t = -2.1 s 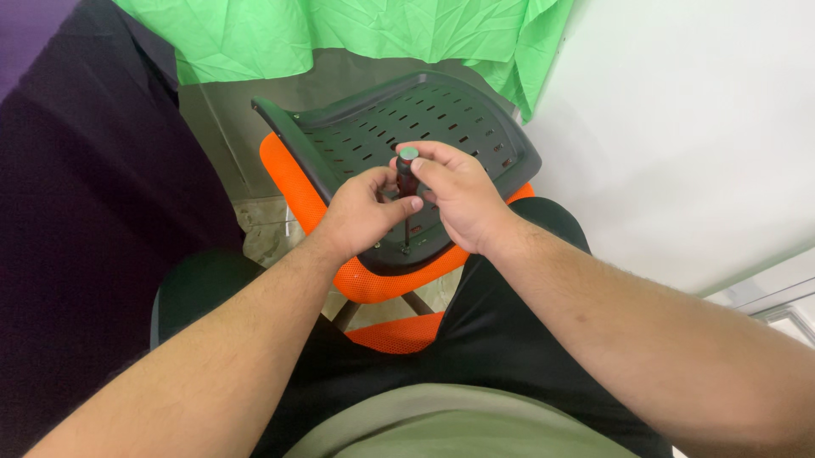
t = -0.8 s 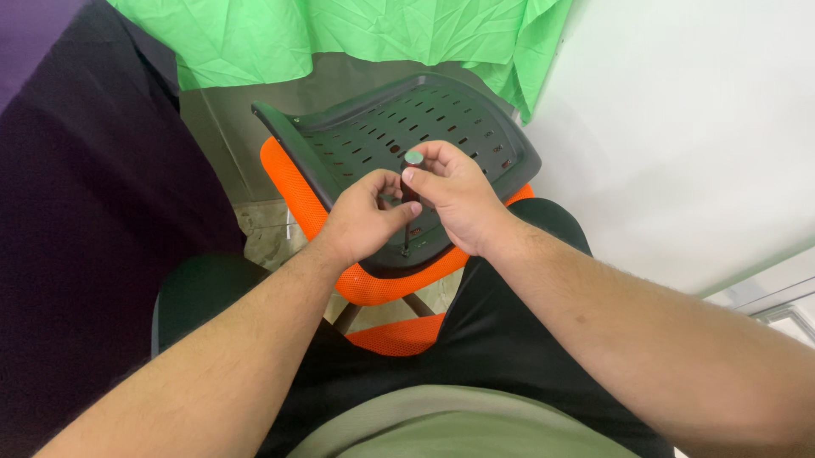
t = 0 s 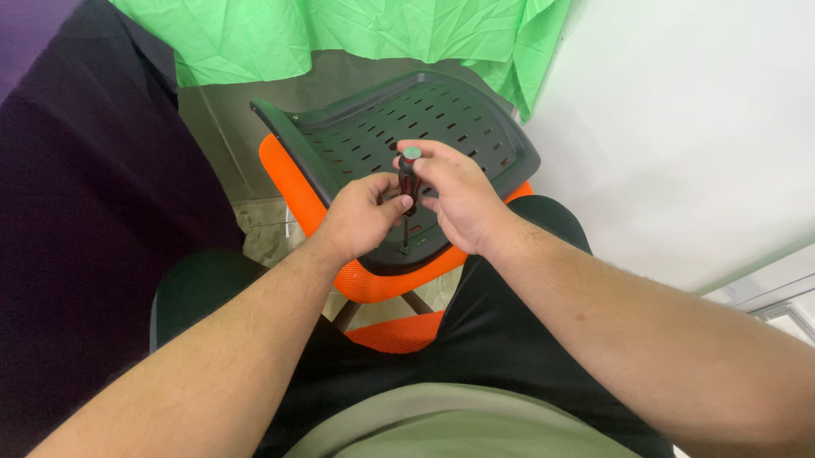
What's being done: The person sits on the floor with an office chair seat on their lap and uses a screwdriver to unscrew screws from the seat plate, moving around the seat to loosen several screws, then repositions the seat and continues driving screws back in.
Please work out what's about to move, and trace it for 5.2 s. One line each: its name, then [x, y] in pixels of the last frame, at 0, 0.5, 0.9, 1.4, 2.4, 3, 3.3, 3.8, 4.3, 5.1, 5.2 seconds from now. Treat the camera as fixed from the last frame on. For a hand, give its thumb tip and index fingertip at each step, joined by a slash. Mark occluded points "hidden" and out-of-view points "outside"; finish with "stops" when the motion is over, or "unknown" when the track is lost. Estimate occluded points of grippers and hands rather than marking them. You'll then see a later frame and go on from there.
left hand: [412, 201]/[412, 193] [411, 200]/[413, 193] [412, 203]/[411, 196] [417, 209]/[409, 197] [414, 207]/[406, 191] [411, 200]/[414, 189] [409, 202]/[411, 192] [408, 200]/[412, 191] [409, 209]/[404, 195] [418, 220]/[406, 203] [417, 218]/[413, 199]
right hand: [421, 166]/[404, 152] [419, 163]/[405, 153] [419, 158]/[404, 154] [410, 163]/[408, 150] [415, 162]/[407, 151] [419, 163]/[405, 153] [422, 167]/[407, 152] [414, 164]/[404, 151] [404, 178]/[395, 155] [394, 184]/[428, 173] [397, 182]/[432, 178]

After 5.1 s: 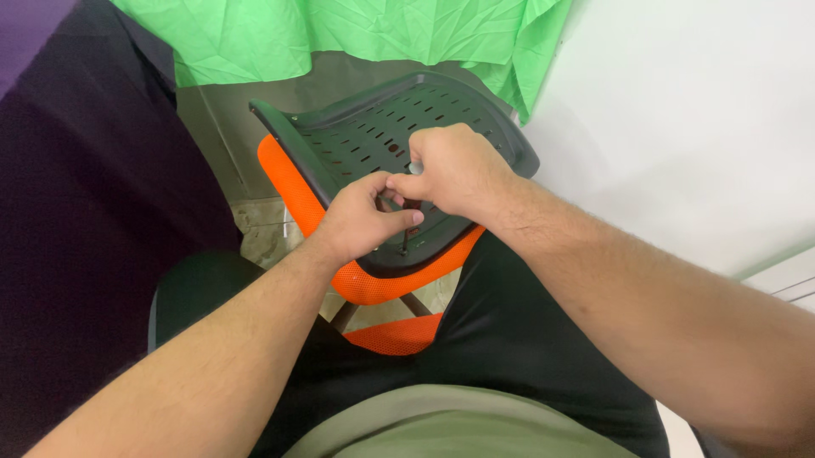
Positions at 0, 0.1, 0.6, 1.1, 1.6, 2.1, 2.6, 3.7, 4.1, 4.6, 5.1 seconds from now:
left hand: [416, 220]/[404, 203] [415, 218]/[410, 199] [407, 213]/[394, 204] [409, 208]/[405, 195] [412, 212]/[401, 210] [410, 209]/[402, 201] [404, 208]/[407, 202] [402, 208]/[407, 203] [411, 217]/[399, 204] stops
right hand: [392, 184]/[426, 173] [394, 182]/[430, 178] [396, 174]/[404, 165] [418, 164]/[403, 154] [414, 168]/[399, 164] [401, 165]/[401, 155] [405, 167]/[398, 154] [411, 165]/[400, 158] [398, 179]/[422, 169] [399, 180]/[421, 165] [397, 174]/[408, 166]

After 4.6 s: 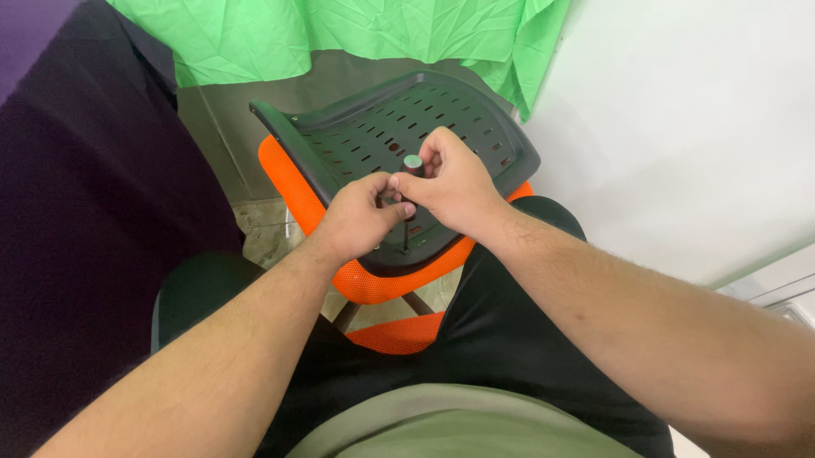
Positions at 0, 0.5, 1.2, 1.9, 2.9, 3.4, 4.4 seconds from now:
screwdriver with dark red handle: [409, 198] [400, 196] [404, 200] [401, 174] [398, 191] [420, 189] [386, 180]
black perforated plastic seat plate: [397, 155] [397, 155] [397, 155] [397, 155] [392, 154] [351, 144] [383, 146]
orange mesh swivel chair seat: [379, 219] [379, 219] [379, 219] [379, 219] [376, 236] [337, 212] [372, 223]
left hand: [410, 213]/[399, 202] [409, 214]/[393, 207] [412, 215]/[399, 202] [369, 188]/[370, 172] [372, 207]/[363, 183] [397, 220]/[401, 201] [352, 225]/[335, 166]
right hand: [399, 180]/[421, 164] [397, 174]/[408, 165] [395, 181]/[408, 169] [393, 192]/[400, 177] [390, 206]/[387, 174] [412, 203]/[413, 170] [384, 212]/[369, 161]

